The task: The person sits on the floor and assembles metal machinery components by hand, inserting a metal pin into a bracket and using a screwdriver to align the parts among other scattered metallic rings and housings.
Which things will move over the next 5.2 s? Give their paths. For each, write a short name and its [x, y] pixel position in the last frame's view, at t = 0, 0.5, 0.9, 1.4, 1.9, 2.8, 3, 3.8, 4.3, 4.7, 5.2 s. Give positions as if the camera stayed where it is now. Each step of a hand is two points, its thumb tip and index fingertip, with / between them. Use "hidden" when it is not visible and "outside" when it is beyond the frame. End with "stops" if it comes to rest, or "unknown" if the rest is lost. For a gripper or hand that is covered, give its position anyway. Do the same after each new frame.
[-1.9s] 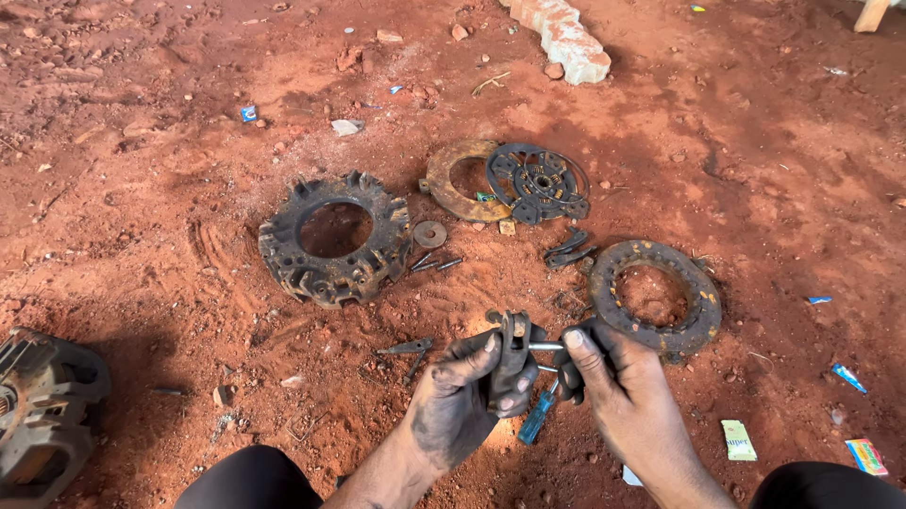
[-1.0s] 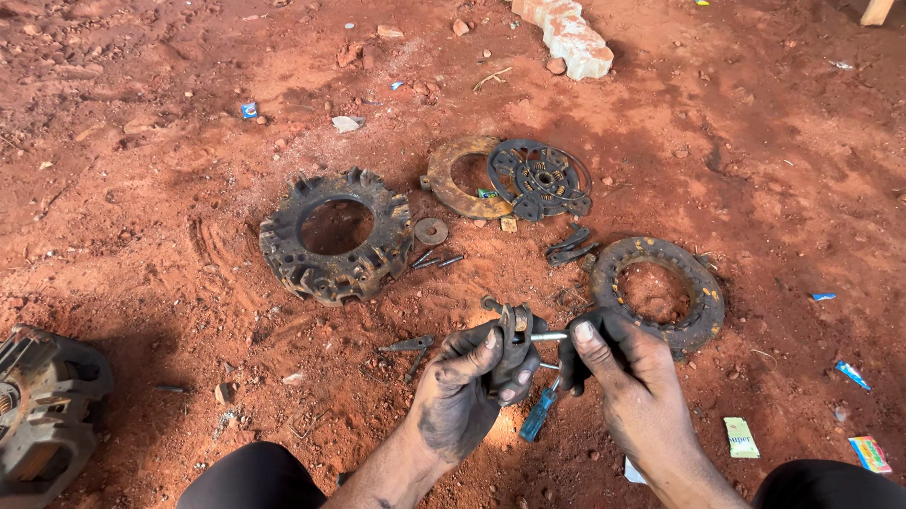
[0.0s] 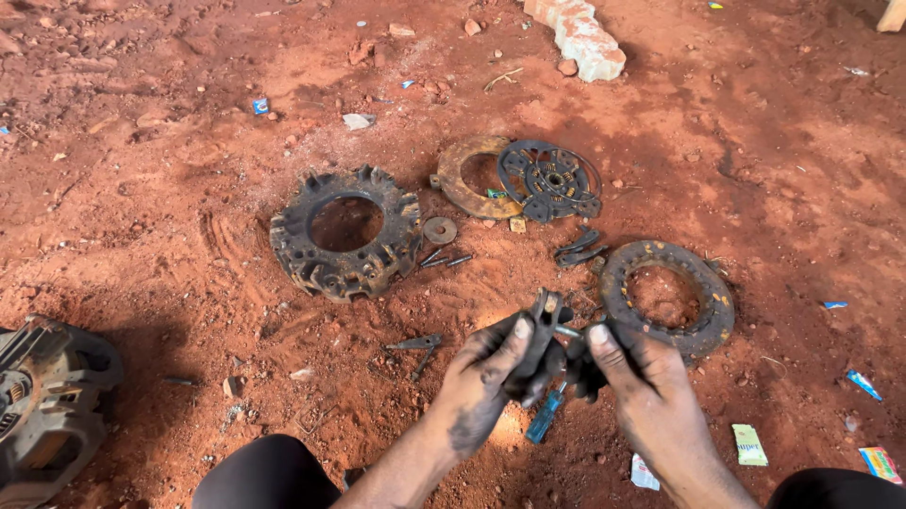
silver metal pin: [569, 332] [548, 330] [548, 331] [562, 334] [560, 333] [548, 322] [542, 322] [524, 333] [581, 312] [571, 319] [576, 310]
forked metal lever bracket: [539, 334] [542, 342] [545, 346] [531, 337] [526, 338] [523, 329] [529, 323] [507, 325] [367, 462] stops
left hand: [521, 324]/[550, 348] [551, 361]/[553, 353] [550, 362]/[556, 346] [535, 352]/[539, 350] [537, 351]/[539, 351] [508, 333]/[525, 328] [504, 328]/[516, 328] [464, 300]/[487, 329] [402, 439]/[385, 419] [442, 395]/[426, 385] [423, 373]/[420, 372]
right hand: [597, 335]/[581, 365] [583, 340]/[566, 365] [582, 344]/[565, 361] [591, 340]/[571, 359] [586, 341]/[568, 355] [574, 333]/[565, 347] [570, 335]/[559, 354] [558, 349]/[549, 336] [620, 328]/[610, 332] [610, 333]/[602, 333] [609, 320]/[603, 321]

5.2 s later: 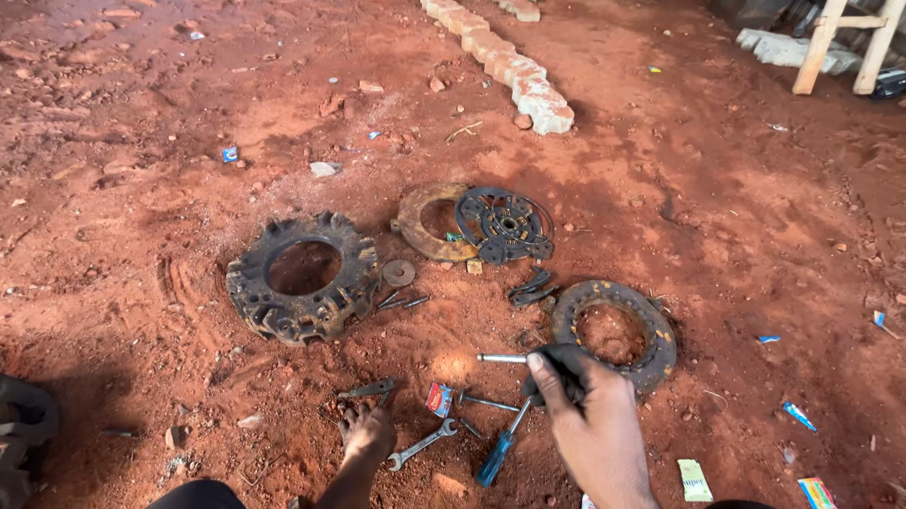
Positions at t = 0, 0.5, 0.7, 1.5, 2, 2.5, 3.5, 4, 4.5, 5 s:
silver metal pin: [505, 358] [504, 350] [528, 351] [511, 373] [498, 378] [475, 380] [504, 392] [487, 389] [478, 383] [479, 386]
forked metal lever bracket: [368, 389] [411, 407] [451, 379] [437, 357] [459, 379] [431, 378] [423, 373] [423, 377] [467, 398] [446, 387]
left hand: [377, 421]/[375, 420] [412, 397]/[410, 378] [440, 366]/[456, 354] [407, 353]/[420, 375] [433, 367]/[440, 389] [433, 359]/[436, 395] [448, 370]/[456, 349] [442, 365]/[457, 358] [469, 383]/[469, 370] [434, 361]/[457, 356]
right hand: [534, 368]/[532, 368] [536, 361]/[524, 362] [553, 350]/[541, 344] [547, 369]/[533, 365] [525, 390]/[522, 366] [508, 409]/[497, 379] [538, 378]/[545, 421] [497, 397]/[497, 383] [523, 383]/[509, 421] [485, 393]/[496, 395]

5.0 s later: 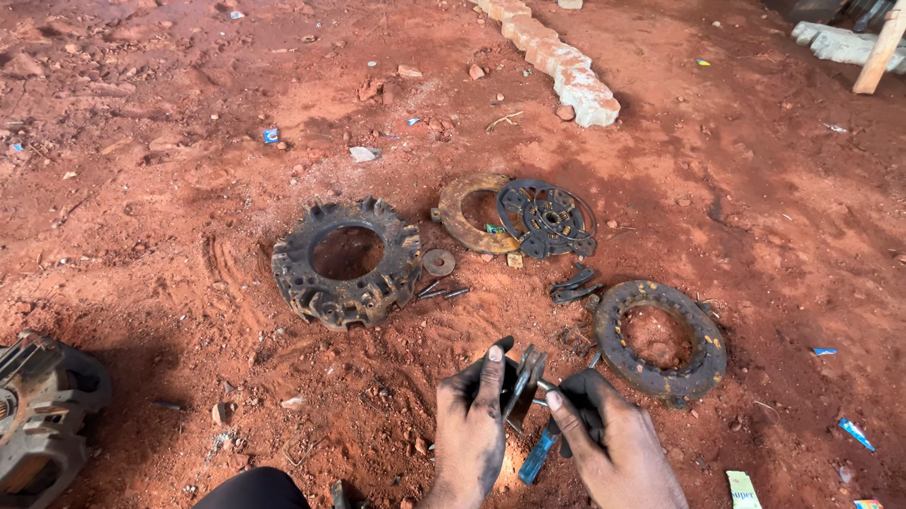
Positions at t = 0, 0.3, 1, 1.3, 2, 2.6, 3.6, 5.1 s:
silver metal pin: [542, 383] [538, 372] [554, 377] [563, 384] [559, 381] [557, 374] [565, 395] [550, 380]
forked metal lever bracket: [524, 385] [537, 382] [518, 369] [523, 372] [505, 360] [507, 360] [530, 384] [527, 374]
left hand: [496, 356]/[516, 351] [536, 415]/[521, 344] [535, 389]/[529, 355] [540, 390]/[538, 360] [522, 385]/[521, 354] [529, 382]/[528, 364] [543, 402]/[538, 353] [532, 390]/[502, 320]
right hand: [551, 391]/[559, 394] [567, 392]/[568, 411] [564, 393]/[567, 376] [587, 375]/[583, 411] [590, 381]/[595, 431] [583, 395]/[582, 372] [587, 379]/[588, 451] [564, 409]/[575, 397]

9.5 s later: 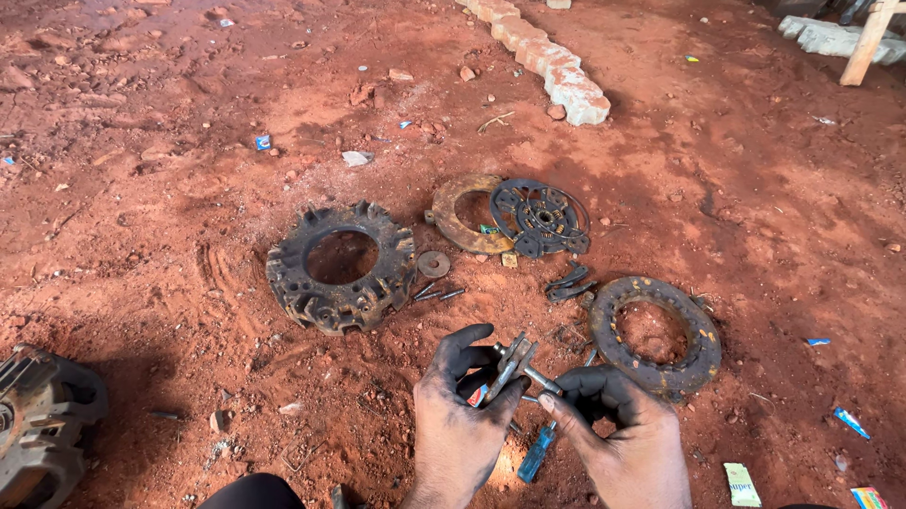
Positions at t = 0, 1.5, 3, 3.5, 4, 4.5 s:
silver metal pin: [532, 373] [512, 361] [515, 361] [573, 315] [555, 349] [532, 375]
forked metal lever bracket: [508, 368] [488, 353] [482, 361] [488, 364] [491, 389] [496, 411]
left hand: [522, 387]/[491, 333] [501, 378]/[484, 341] [494, 376]/[489, 364] [491, 364]/[489, 348] [451, 339]/[506, 356] [479, 348]/[535, 364]
right hand: [552, 403]/[559, 389] [530, 383]/[536, 370] [527, 375]/[528, 361] [594, 329]/[592, 309] [575, 356]/[577, 334] [562, 388]/[551, 374]

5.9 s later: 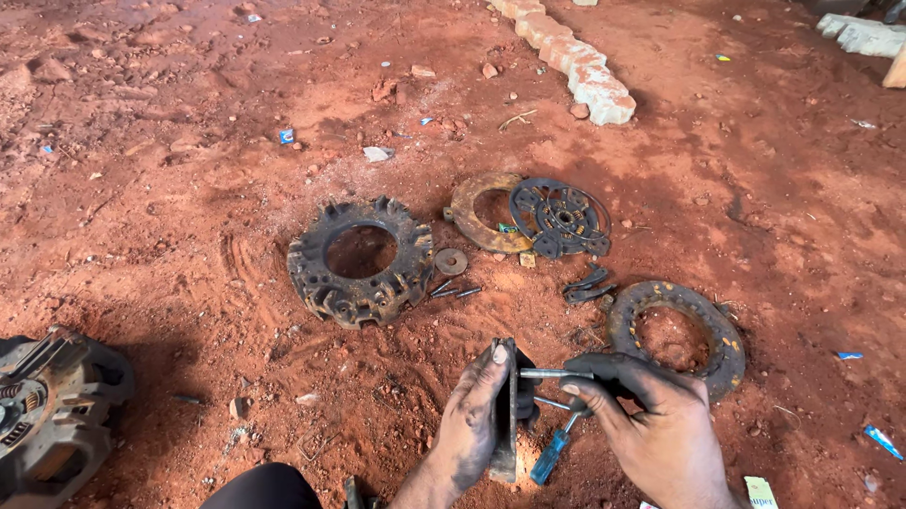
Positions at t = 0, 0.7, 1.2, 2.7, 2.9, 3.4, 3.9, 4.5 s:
silver metal pin: [555, 373] [562, 385] [554, 381] [538, 377] [535, 379] [554, 357] [543, 360] [560, 348]
forked metal lever bracket: [504, 407] [524, 413] [522, 410] [540, 409] [535, 409] [512, 379] [485, 373] [438, 379]
left hand: [489, 356]/[512, 357] [524, 372]/[528, 373] [497, 354]/[518, 360] [564, 420]/[555, 354] [561, 427]/[552, 355] [536, 372]/[519, 317] [489, 344]/[506, 323] [439, 338]/[462, 339]
right hand: [575, 387]/[578, 367] [581, 365]/[595, 415] [561, 388]/[564, 379] [580, 404]/[583, 384] [578, 405]/[576, 390] [582, 380]/[579, 376] [575, 386]/[576, 370] [581, 382]/[575, 359]

